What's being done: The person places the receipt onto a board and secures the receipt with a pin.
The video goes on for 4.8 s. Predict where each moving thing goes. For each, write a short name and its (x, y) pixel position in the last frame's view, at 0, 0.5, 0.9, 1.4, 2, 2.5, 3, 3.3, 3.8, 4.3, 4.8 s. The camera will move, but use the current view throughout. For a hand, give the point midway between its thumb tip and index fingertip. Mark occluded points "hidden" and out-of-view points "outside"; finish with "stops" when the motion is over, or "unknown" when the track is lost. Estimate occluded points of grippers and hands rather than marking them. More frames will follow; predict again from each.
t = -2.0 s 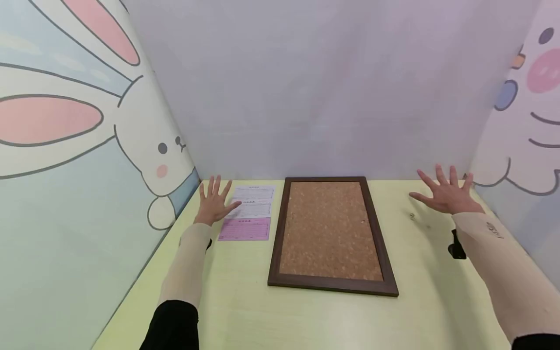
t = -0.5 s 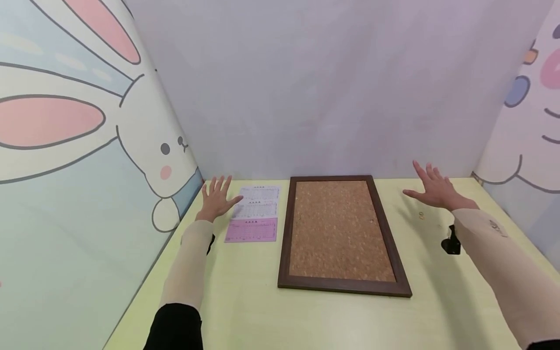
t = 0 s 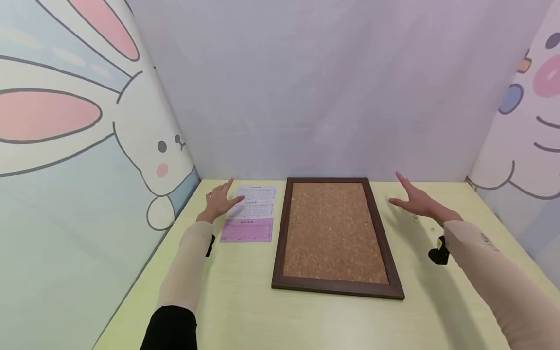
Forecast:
white paper receipt: (257, 193) (257, 193) (257, 193) (257, 193) (256, 192) (253, 193) (243, 184) (243, 182) (251, 176) (257, 179) (260, 187)
left hand: (236, 188) (238, 188) (240, 190) (240, 191) (241, 191) (229, 190) (221, 184) (222, 181) (230, 178) (235, 181) (236, 187)
right hand: (398, 186) (386, 199) (378, 209) (376, 209) (376, 208) (377, 208) (381, 200) (377, 198) (356, 196) (299, 191) (280, 187)

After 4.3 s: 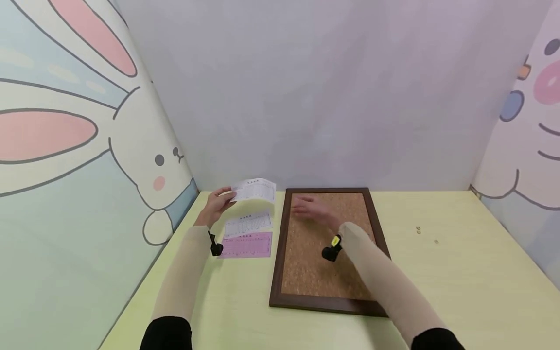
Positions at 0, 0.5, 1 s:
right hand: (297, 201) (277, 198) (284, 198)

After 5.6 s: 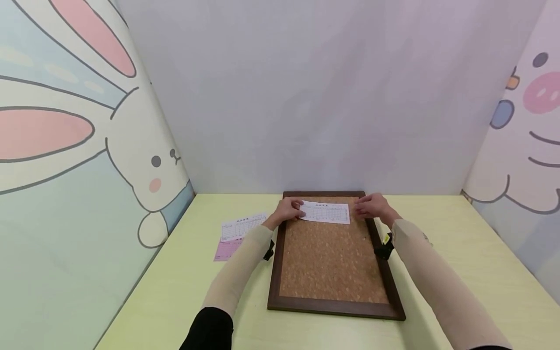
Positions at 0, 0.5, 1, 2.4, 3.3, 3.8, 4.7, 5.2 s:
small metal thumbtack: (413, 230) (413, 230) (413, 230) (413, 230) (409, 231) (411, 231) (397, 227) (390, 225)
right hand: (359, 206) (381, 202) (404, 200) (414, 224) (416, 232) (418, 234) unknown

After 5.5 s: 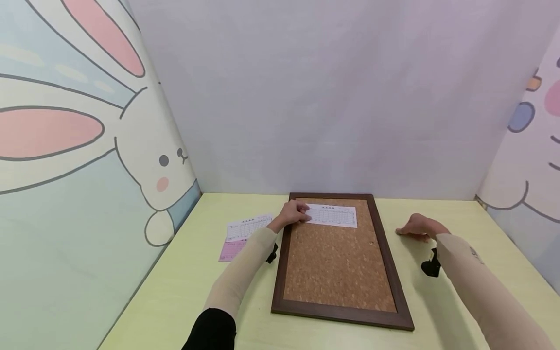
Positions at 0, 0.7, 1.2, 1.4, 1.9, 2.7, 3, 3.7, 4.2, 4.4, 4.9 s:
small metal thumbtack: (397, 232) (397, 233) (401, 232) (400, 231) (398, 231) (394, 232) (393, 231) (387, 219) (371, 210) (369, 209) (352, 207)
right hand: (408, 235) (408, 232) (407, 234) (407, 235) (405, 236) (399, 233) (400, 234) (392, 223) (376, 213) (374, 212) (356, 210)

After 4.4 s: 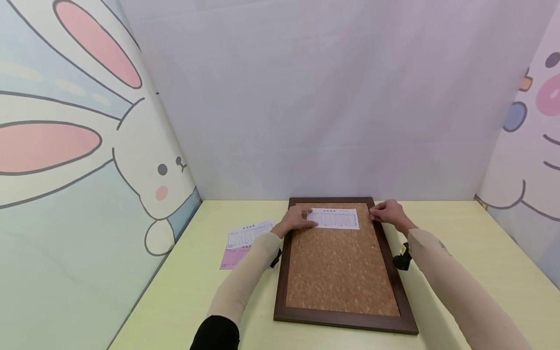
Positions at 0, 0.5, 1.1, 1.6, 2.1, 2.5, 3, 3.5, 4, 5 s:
small metal thumbtack: (370, 212) (353, 210) (337, 208) stops
right hand: (374, 214) (357, 213) (341, 209) stops

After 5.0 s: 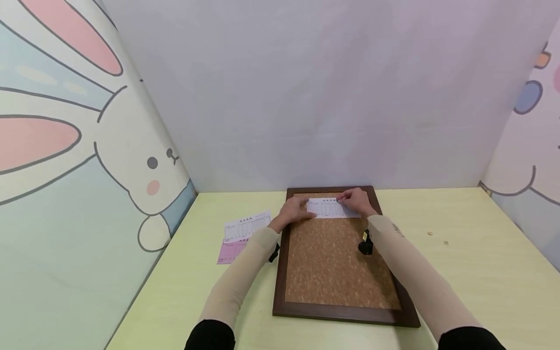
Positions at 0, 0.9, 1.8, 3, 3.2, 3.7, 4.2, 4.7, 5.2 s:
white paper receipt: (246, 227) (246, 227) (246, 227) (245, 223) (246, 222) (245, 220) (242, 220) (249, 208) (273, 203)
left hand: (313, 207) (312, 210) (267, 212) (227, 228) (227, 227) (226, 228) (222, 222) (231, 213) (255, 208)
right hand: (341, 201) (360, 201) (383, 218) (381, 218) (381, 217) (382, 218) (382, 218) (382, 218) (382, 208)

